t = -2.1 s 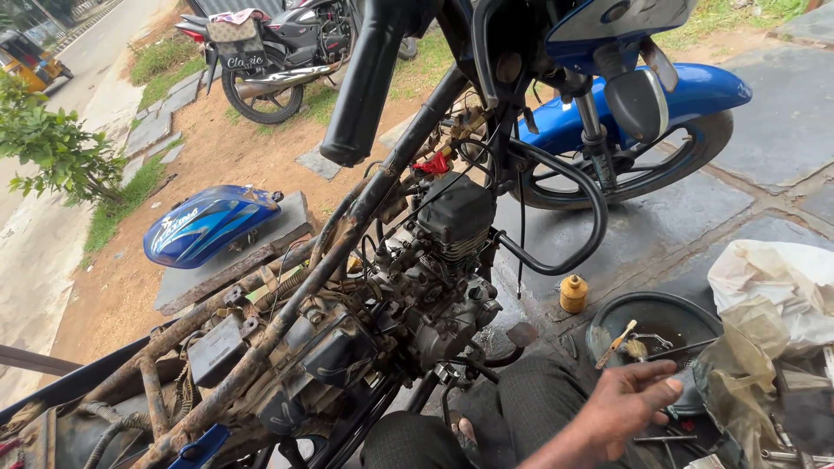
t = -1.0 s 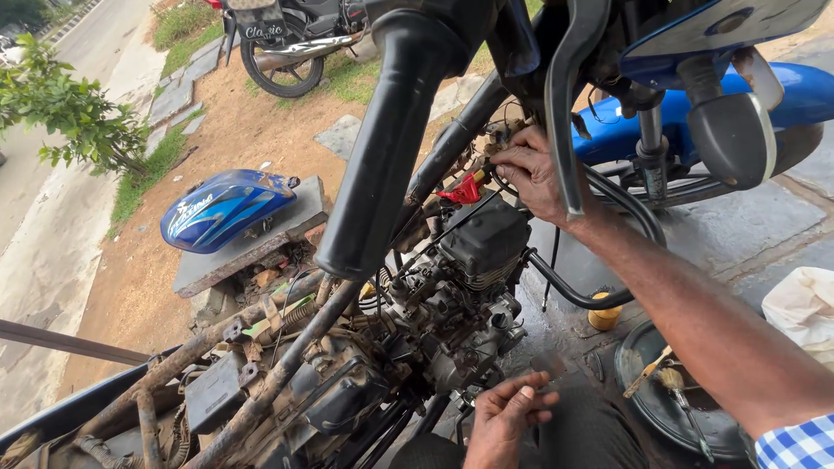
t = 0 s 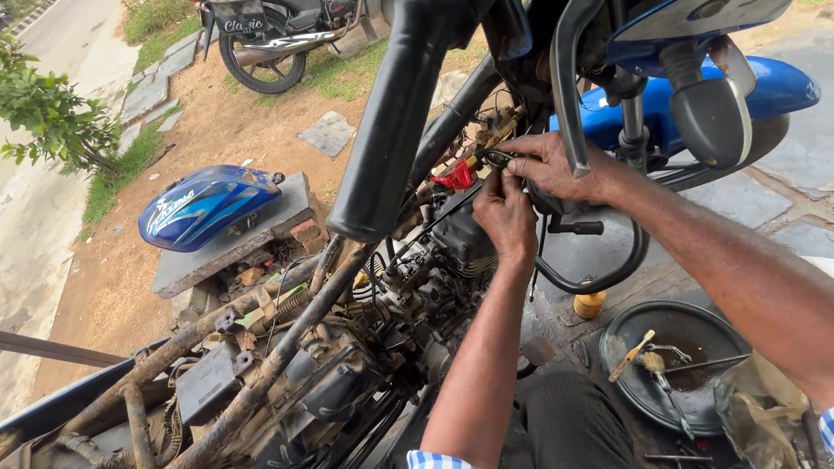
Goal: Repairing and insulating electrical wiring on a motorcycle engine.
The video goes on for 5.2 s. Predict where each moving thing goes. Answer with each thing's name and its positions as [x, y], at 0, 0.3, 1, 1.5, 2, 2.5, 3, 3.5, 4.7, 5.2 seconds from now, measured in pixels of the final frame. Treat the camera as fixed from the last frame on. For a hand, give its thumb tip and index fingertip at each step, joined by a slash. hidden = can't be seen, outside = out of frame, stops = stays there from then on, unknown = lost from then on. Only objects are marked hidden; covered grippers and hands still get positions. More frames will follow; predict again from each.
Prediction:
green-handled screwdriver: hidden hidden hidden hidden outside outside outside [578, 382] [475, 297] [465, 298]
dark grey rag: [547, 199] [553, 204] [555, 260] [556, 303] [483, 409] [455, 428] [447, 434] [515, 330] [459, 297] hidden
left hand: [508, 168]/[515, 167] [514, 165]/[519, 159] [501, 168]/[521, 171] [553, 274]/[572, 269] [468, 378]/[479, 377] [439, 406]/[450, 396] [456, 397]/[450, 374] [522, 296]/[530, 269] [437, 248]/[433, 233] [475, 324]/[477, 310]
right hand: [512, 165]/[504, 145] [512, 174]/[502, 159] [514, 162]/[508, 149] [561, 280]/[558, 255] outside/[795, 459] outside outside [590, 408]/[580, 384] [497, 304]/[478, 303] [487, 295]/[479, 328]

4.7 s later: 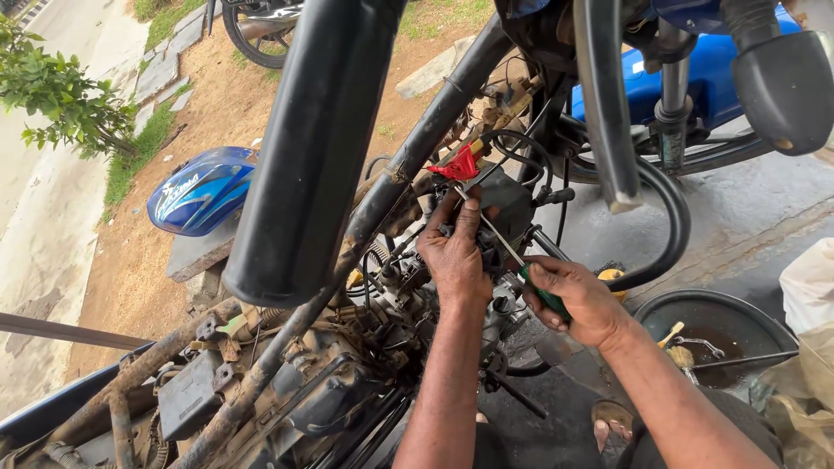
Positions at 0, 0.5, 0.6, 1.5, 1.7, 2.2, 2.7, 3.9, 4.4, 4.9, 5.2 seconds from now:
green-handled screwdriver: [513, 255] [502, 256] [496, 249] [493, 252] [500, 257] [522, 266] [499, 250] [521, 256] stops
dark grey rag: [495, 257] hidden hidden hidden hidden [524, 309] hidden hidden [531, 318] stops
left hand: [471, 203]/[465, 189] [511, 286]/[512, 273] [534, 276]/[504, 267] [527, 292]/[540, 256] [509, 273]/[526, 256] [518, 253]/[533, 264] [506, 256]/[523, 255] [524, 253]/[532, 250] [549, 271]/[553, 249] [554, 272]/[553, 251] [553, 266]/[536, 244]
right hand: [536, 264]/[513, 265] [524, 255]/[515, 290] [523, 257]/[516, 293] [505, 277]/[520, 278] [509, 278]/[527, 278] [554, 269]/[533, 300] [510, 281]/[527, 271] [554, 297]/[546, 300] [581, 285]/[557, 295] [568, 291]/[560, 287] [549, 303]/[561, 288]

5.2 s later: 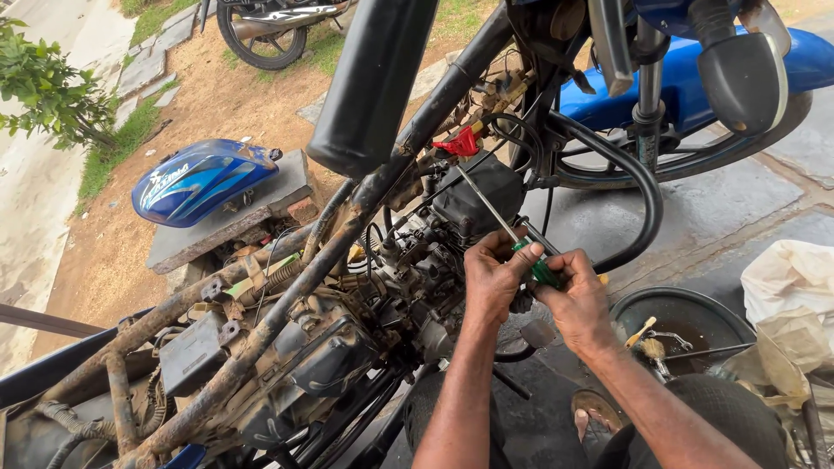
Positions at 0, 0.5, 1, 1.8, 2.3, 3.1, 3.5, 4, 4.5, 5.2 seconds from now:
green-handled screwdriver: [509, 229] [507, 224] [503, 230] [521, 212] [518, 204] [516, 200] [510, 202] [499, 193] [526, 228] [512, 209]
dark grey rag: [521, 296] [521, 290] [516, 289] [521, 240] [522, 236] hidden hidden hidden hidden hidden
left hand: [539, 247]/[524, 229] [537, 245]/[524, 222] [528, 243]/[512, 218] [517, 194]/[503, 169] [515, 187]/[499, 165] [580, 211]/[530, 219] [557, 214]/[547, 219] [542, 229]/[550, 228] [526, 210]/[535, 207] [541, 239]/[545, 231]
right hand: [534, 283]/[545, 270] [534, 278]/[544, 264] [530, 280]/[539, 267] [555, 265]/[546, 256] [557, 252]/[546, 244] [544, 208]/[531, 235] [534, 235]/[527, 244] [525, 239]/[528, 243] [541, 211]/[527, 248] [517, 228]/[511, 254]

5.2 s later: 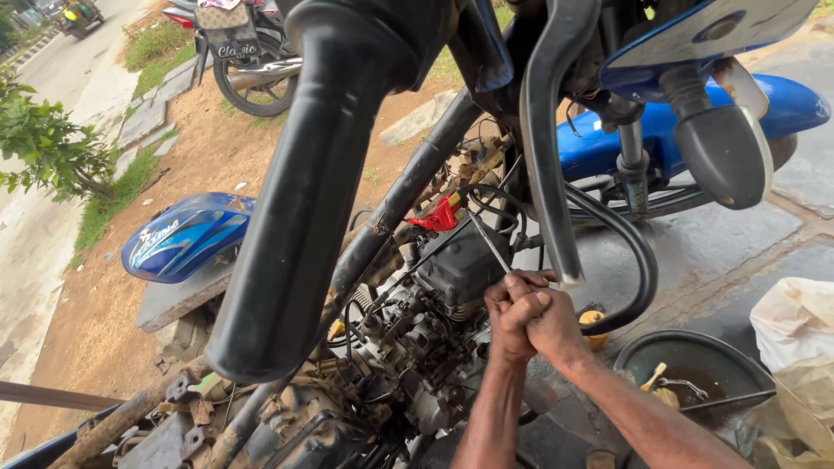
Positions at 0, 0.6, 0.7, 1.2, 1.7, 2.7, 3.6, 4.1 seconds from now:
green-handled screwdriver: [504, 264] [513, 275] [511, 276] [512, 266] [516, 260] [517, 265] [523, 256] [525, 255]
dark grey rag: hidden hidden hidden hidden [525, 333] [536, 346] [529, 338] [529, 332]
left hand: [538, 300]/[542, 289] [505, 267]/[526, 280] [503, 267]/[522, 279] [534, 270]/[528, 271] [544, 277]/[530, 265] [547, 285]/[537, 283] [550, 285]/[550, 267] [548, 281]/[551, 262]
right hand: [511, 285]/[508, 310] [537, 278]/[532, 287] [553, 283]/[531, 304] [529, 307]/[540, 295] [545, 310]/[546, 309] [553, 315]/[560, 312] [565, 308]/[556, 314] [576, 295]/[557, 310]

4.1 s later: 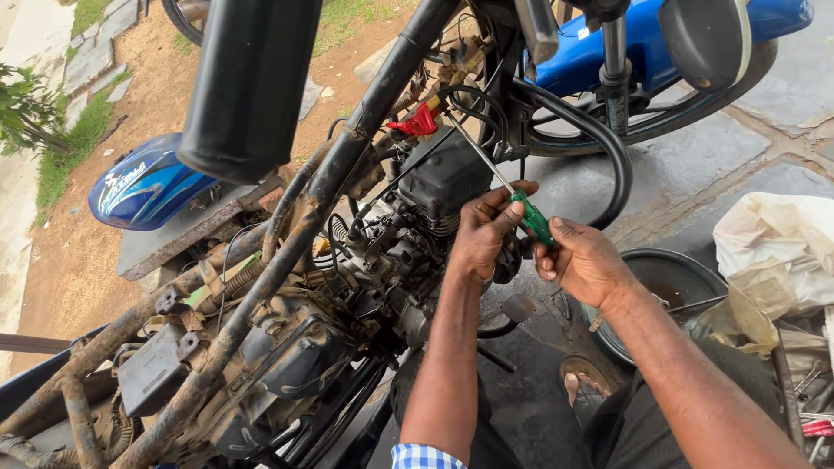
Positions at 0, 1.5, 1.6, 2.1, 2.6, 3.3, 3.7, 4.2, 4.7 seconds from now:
green-handled screwdriver: [504, 184] [511, 184] [504, 190] [503, 186] [502, 192] [514, 192] [501, 230] [520, 237] [508, 161]
dark grey rag: [509, 257] [485, 205] [470, 200] [466, 198] [467, 190] [465, 211] [450, 235] [444, 243] [434, 239]
ignition coil with red tape and black lead: [418, 122] [414, 131] [410, 133] [408, 133] [405, 133] [407, 141] [397, 160] [381, 174] [373, 174]
left hand: [527, 205]/[530, 188] [419, 146]/[424, 138] [410, 144]/[417, 133] [401, 146]/[411, 138] [399, 146]/[413, 137] [400, 156]/[411, 146] [381, 168]/[408, 153] [375, 173]/[399, 162] [373, 166]/[400, 159]
right hand: [554, 220]/[536, 237] [538, 220]/[547, 207] [544, 212]/[538, 207] [542, 213]/[535, 200] [532, 220]/[531, 204] [534, 229]/[535, 207] [514, 264]/[513, 239] [548, 271]/[539, 240] [473, 192]/[479, 181]

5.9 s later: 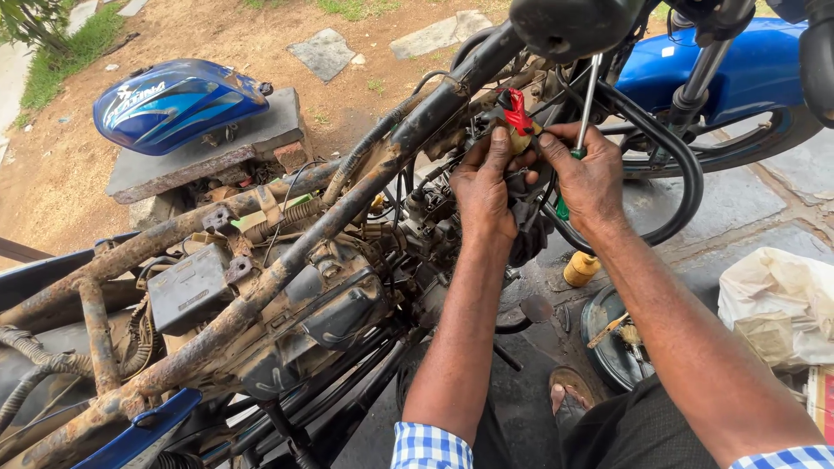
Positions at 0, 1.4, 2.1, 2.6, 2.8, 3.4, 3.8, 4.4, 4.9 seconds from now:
green-handled screwdriver: [580, 138] [597, 106] [630, 135] [600, 127] [601, 127] [632, 120] [635, 118] [645, 121] [637, 123]
dark grey rag: [526, 224] [526, 225] [542, 221] [535, 219] [529, 230] [542, 209] [551, 195] [553, 219] [550, 256]
ignition coil with red tape and black lead: [517, 121] [525, 115] [531, 119] [530, 120] [530, 121] [552, 111] [556, 111] [569, 111] [557, 118]
left hand: [501, 131]/[510, 129] [511, 128]/[514, 127] [504, 128]/[529, 128] [501, 128]/[525, 129] [503, 126]/[529, 138] [520, 138]/[511, 130] [536, 133]/[529, 119] [540, 141]/[526, 132] [559, 142]/[526, 127]
right hand: [543, 140]/[546, 133] [558, 125]/[566, 94] [594, 151]/[591, 143] [557, 157]/[557, 127] [556, 156]/[556, 134] [590, 131]/[587, 122] [596, 128]/[594, 124] [607, 122]/[607, 119] [597, 133]/[597, 129]

